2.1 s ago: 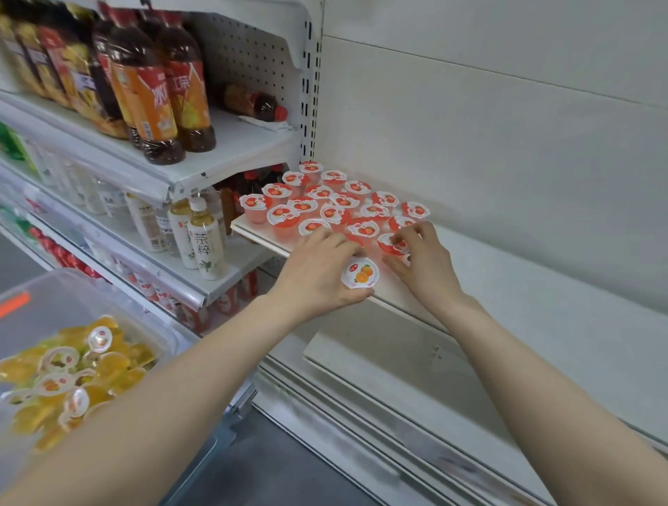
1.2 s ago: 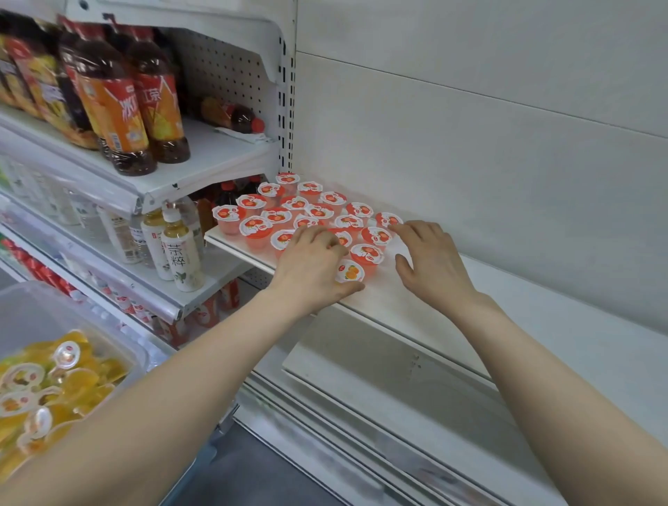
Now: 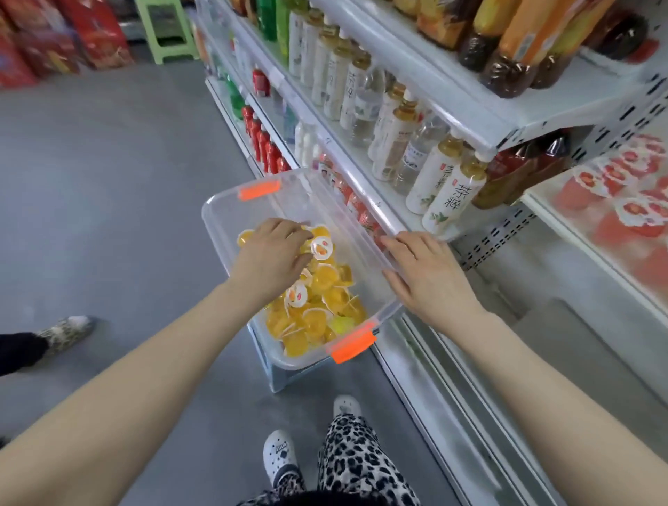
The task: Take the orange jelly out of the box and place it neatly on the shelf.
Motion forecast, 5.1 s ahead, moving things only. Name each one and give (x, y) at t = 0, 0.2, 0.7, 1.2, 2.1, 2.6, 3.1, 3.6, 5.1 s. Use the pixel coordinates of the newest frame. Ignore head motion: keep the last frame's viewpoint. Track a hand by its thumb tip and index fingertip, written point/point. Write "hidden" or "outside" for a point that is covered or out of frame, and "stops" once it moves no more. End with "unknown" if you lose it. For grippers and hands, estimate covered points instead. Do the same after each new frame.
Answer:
orange jelly cup: hidden hidden hidden (327, 243) (590, 258) outside outside outside hidden
orange jelly cup: hidden hidden hidden hidden (443, 250) outside outside outside outside
left hand: (306, 257)/(303, 240) (273, 281)/(272, 266) (271, 281)/(274, 265) (278, 287)/(287, 264) (450, 278)/(449, 241) outside outside outside outside
right hand: (390, 268)/(389, 240) (355, 274)/(345, 251) (327, 251)/(309, 242) (334, 250)/(325, 227) (565, 270)/(594, 247) outside outside outside outside

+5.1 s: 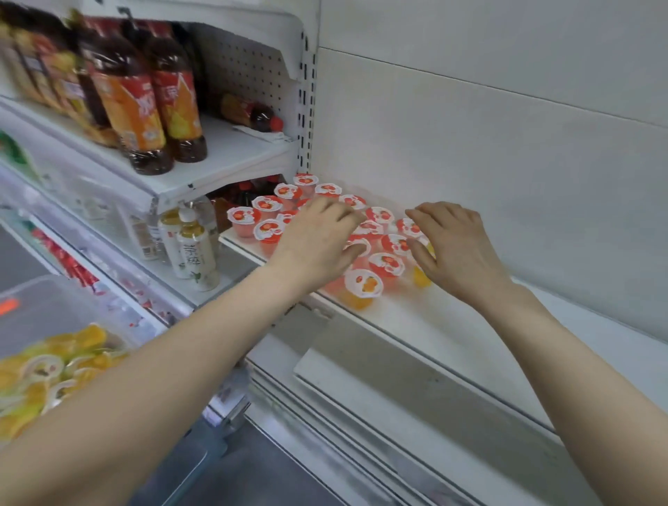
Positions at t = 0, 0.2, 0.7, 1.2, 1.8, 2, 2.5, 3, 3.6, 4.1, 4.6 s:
orange jelly cup: hidden hidden hidden hidden (53, 356) (50, 330) (68, 328) (156, 325) (396, 319) (418, 300) (424, 288)
orange jelly cup: hidden hidden hidden hidden hidden (52, 396) (19, 378) (74, 335) (302, 317) (356, 324) (399, 318)
left hand: (362, 246)/(353, 221) (262, 250)/(259, 222) outside outside (42, 401)/(33, 390) (73, 413)/(50, 400) (30, 394)/(29, 364) (102, 346)/(115, 308) (325, 329)/(318, 288) (370, 333)/(356, 291) (413, 338)/(393, 291)
right hand: (414, 240)/(414, 219) (326, 249)/(330, 222) (89, 350)/(86, 320) (92, 375)/(54, 376) (75, 369)/(72, 346) (69, 342)/(73, 320) (87, 343)/(91, 317) (170, 334)/(183, 301) (381, 321)/(406, 301) (404, 307)/(416, 293) (411, 298)/(423, 288)

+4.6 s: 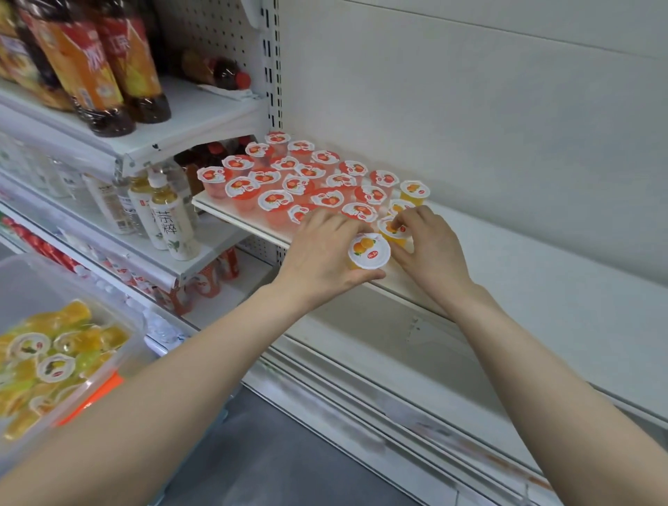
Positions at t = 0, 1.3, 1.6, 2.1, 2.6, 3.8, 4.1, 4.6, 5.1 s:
orange jelly cup: hidden hidden hidden hidden hidden (41, 330) (31, 328) (111, 280) (327, 198)
orange jelly cup: hidden hidden hidden hidden hidden hidden outside (60, 307) (258, 217)
left hand: (385, 274)/(366, 234) (238, 223)/(237, 203) (82, 255)/(81, 235) outside outside (11, 353)/outside outside (79, 323)/(67, 297) (279, 234)/(266, 202)
right hand: (384, 242)/(396, 232) (313, 230)/(308, 199) (162, 253)/(150, 217) (38, 341)/(36, 319) (88, 334)/(70, 330) (57, 350)/(54, 326) (49, 347)/(44, 322) (119, 295)/(132, 261) (313, 209)/(334, 176)

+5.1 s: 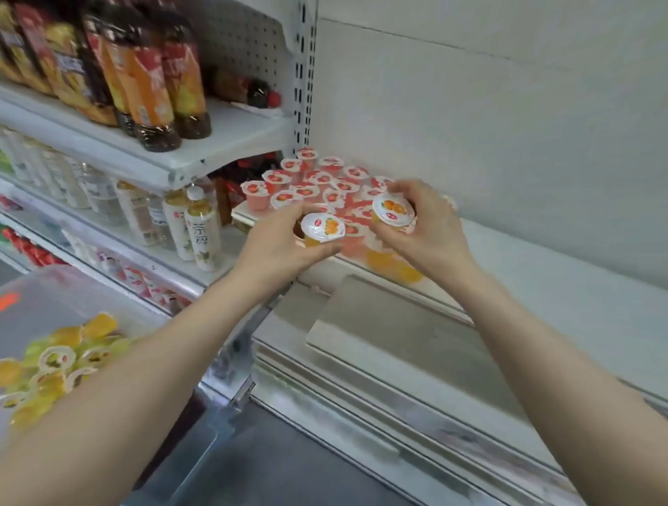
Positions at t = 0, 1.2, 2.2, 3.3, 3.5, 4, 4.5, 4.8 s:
orange jelly cup: (392, 212) (475, 218) stops
orange jelly cup: (322, 228) (457, 193) (475, 236) hidden hidden hidden hidden hidden
left hand: (344, 245)/(326, 215) (477, 206)/(455, 180) (487, 243)/(469, 218) (80, 282)/(71, 249) (16, 333)/(7, 308) (35, 418)/(24, 400) (79, 399)/(65, 389) (119, 411)/(87, 406)
right hand: (372, 222)/(389, 191) (466, 228)/(474, 215) (509, 225)/(500, 198) (159, 273)/(152, 236) (100, 305)/(94, 275) (137, 378)/(117, 379) (97, 367)/(81, 350) (104, 358)/(101, 341)

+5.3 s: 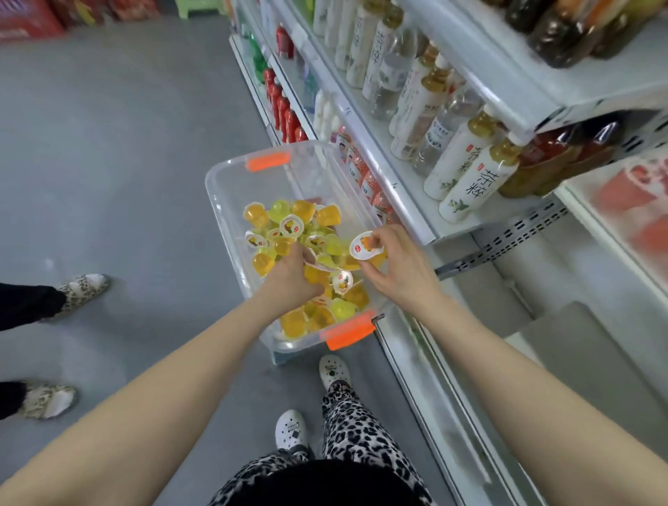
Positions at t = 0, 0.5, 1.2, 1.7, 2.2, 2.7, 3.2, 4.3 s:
orange jelly cup: (367, 247) (611, 273) outside outside outside outside stops
orange jelly cup: (314, 271) (499, 269) outside outside outside outside outside outside
left hand: (322, 290)/(310, 262) (517, 299)/(499, 267) outside outside outside outside outside (288, 264)/(284, 244)
right hand: (364, 264)/(372, 248) (600, 299)/(636, 287) outside outside outside outside outside (351, 257)/(338, 229)

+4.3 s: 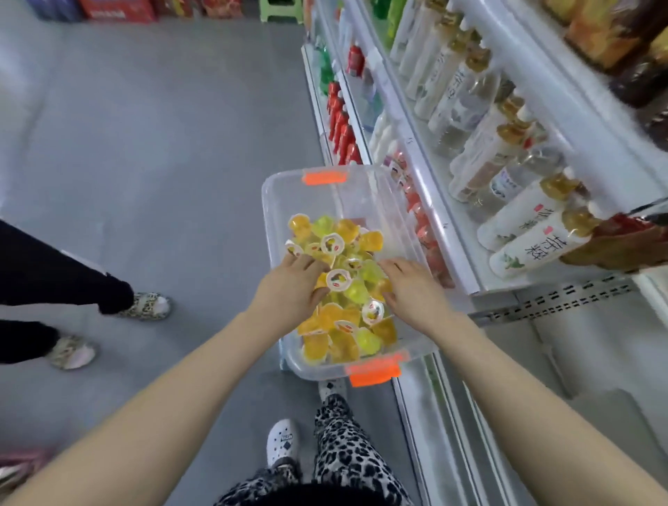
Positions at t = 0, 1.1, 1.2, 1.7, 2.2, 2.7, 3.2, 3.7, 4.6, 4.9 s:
orange jelly cup: hidden hidden hidden hidden (450, 300) outside hidden outside outside outside
orange jelly cup: (347, 231) (353, 228) (352, 226) (333, 225) (376, 265) outside outside outside outside outside
left hand: (327, 288)/(326, 267) (348, 235)/(348, 220) (347, 233)/(344, 219) (338, 237)/(330, 208) (380, 285)/(380, 242) outside outside outside outside outside
right hand: (391, 293)/(382, 261) (379, 278)/(367, 264) (379, 270)/(366, 258) (378, 274)/(364, 257) (431, 305)/(450, 280) outside unknown

